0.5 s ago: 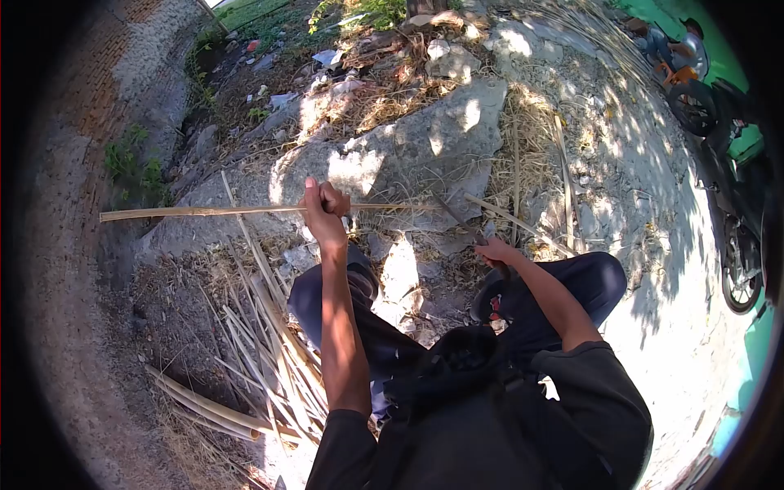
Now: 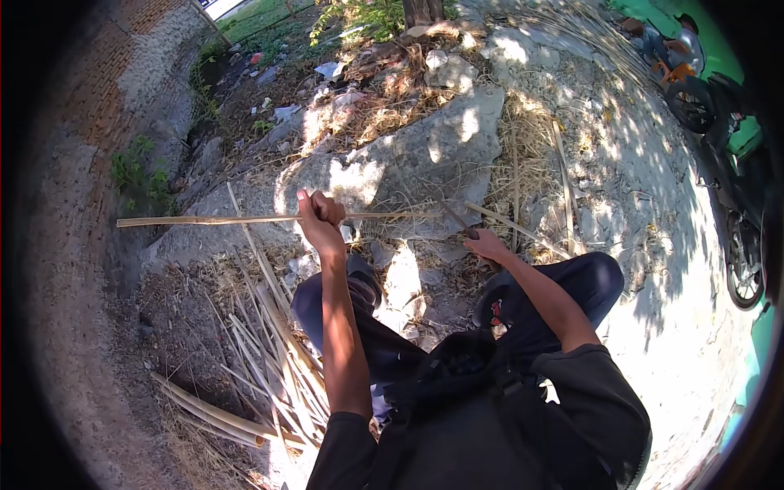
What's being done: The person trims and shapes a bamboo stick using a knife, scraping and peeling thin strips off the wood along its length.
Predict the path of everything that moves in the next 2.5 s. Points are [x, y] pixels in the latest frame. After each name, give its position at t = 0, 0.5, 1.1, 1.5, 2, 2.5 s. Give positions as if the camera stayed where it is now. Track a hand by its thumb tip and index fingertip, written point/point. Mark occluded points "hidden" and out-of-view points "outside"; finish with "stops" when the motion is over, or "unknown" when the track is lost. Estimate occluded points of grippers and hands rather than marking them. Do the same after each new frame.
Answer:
long thin bamboo stick: [282, 218] [282, 235] [288, 252] [289, 258] [287, 263] [283, 260]
long knife with dark handle: [464, 225] [474, 192] [458, 140] [481, 137] [475, 137] [464, 134]
left hand: [296, 193]/[319, 218] [209, 230]/[235, 249] [179, 281]/[202, 300] [179, 291]/[198, 309] [171, 302]/[191, 319] [165, 309]/[185, 324]
right hand: [465, 243]/[473, 248] [466, 212]/[476, 213] [456, 187]/[464, 186] [468, 178]/[473, 174] stops

